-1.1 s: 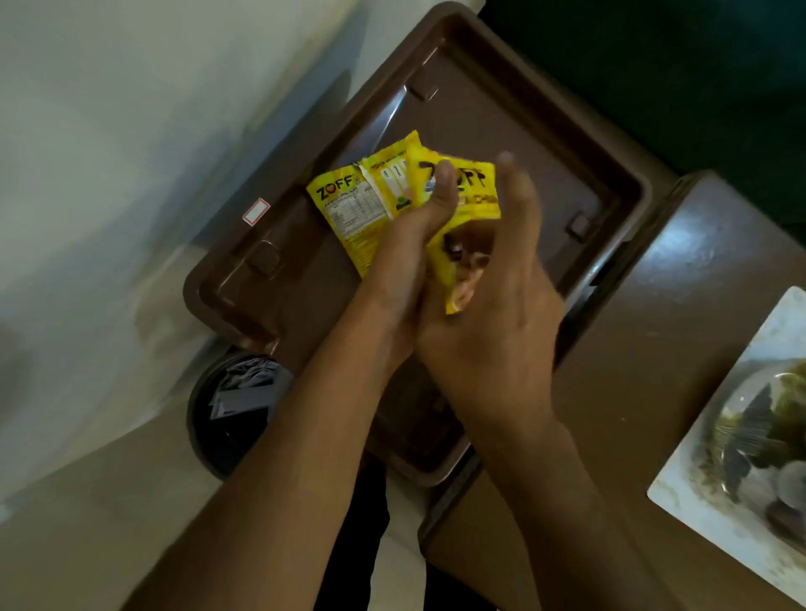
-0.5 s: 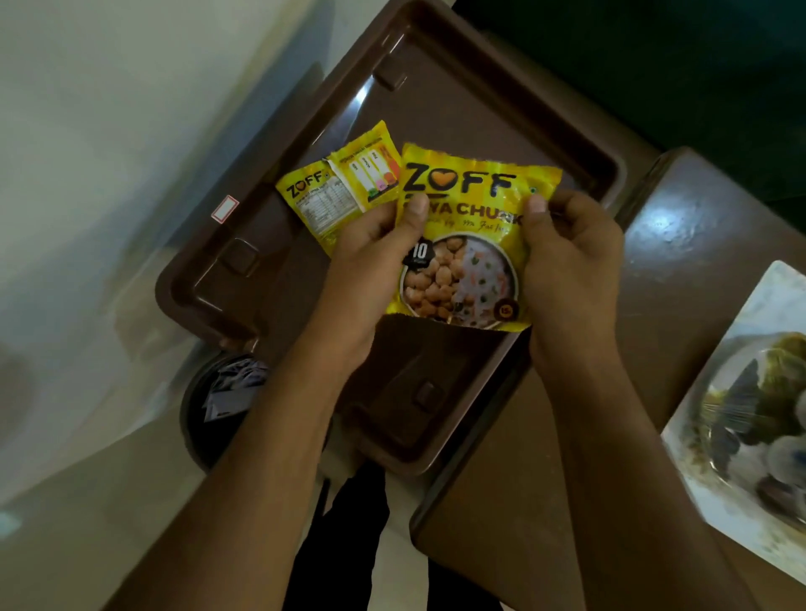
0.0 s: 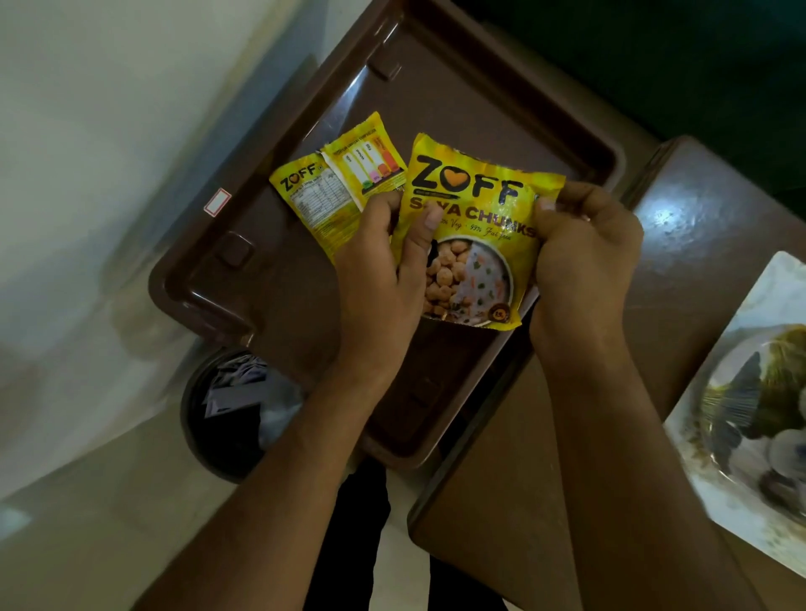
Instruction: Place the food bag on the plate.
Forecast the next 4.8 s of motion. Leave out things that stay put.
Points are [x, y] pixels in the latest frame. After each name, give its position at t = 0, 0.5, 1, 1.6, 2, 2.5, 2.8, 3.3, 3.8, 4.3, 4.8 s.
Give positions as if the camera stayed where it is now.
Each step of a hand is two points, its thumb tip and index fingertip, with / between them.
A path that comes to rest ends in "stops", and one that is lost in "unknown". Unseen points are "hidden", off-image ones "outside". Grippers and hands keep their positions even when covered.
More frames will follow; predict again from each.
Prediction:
yellow soya chunks packet: [474, 233] [505, 237] [504, 231] [504, 231] [504, 231] [500, 241] [500, 243] [675, 315] outside outside outside
yellow soya chunks packet: [346, 189] [346, 189] [345, 198] [409, 214] [372, 215] [359, 228] [352, 225] [459, 257] [711, 371] outside [775, 388]
left hand: [425, 206]/[418, 216] [356, 216]/[290, 207] [373, 218]/[325, 179] [376, 217]/[385, 215] [340, 223]/[346, 204] [372, 234]/[341, 199] [358, 237]/[341, 200] [479, 248]/[475, 232] [765, 382]/[765, 358] outside outside
right hand: [543, 200]/[533, 192] [539, 200]/[581, 181] [379, 290]/[385, 180] [418, 246]/[441, 220] [548, 217]/[593, 196] [495, 234]/[557, 198] [491, 244]/[525, 212] [666, 299]/[646, 267] outside outside outside

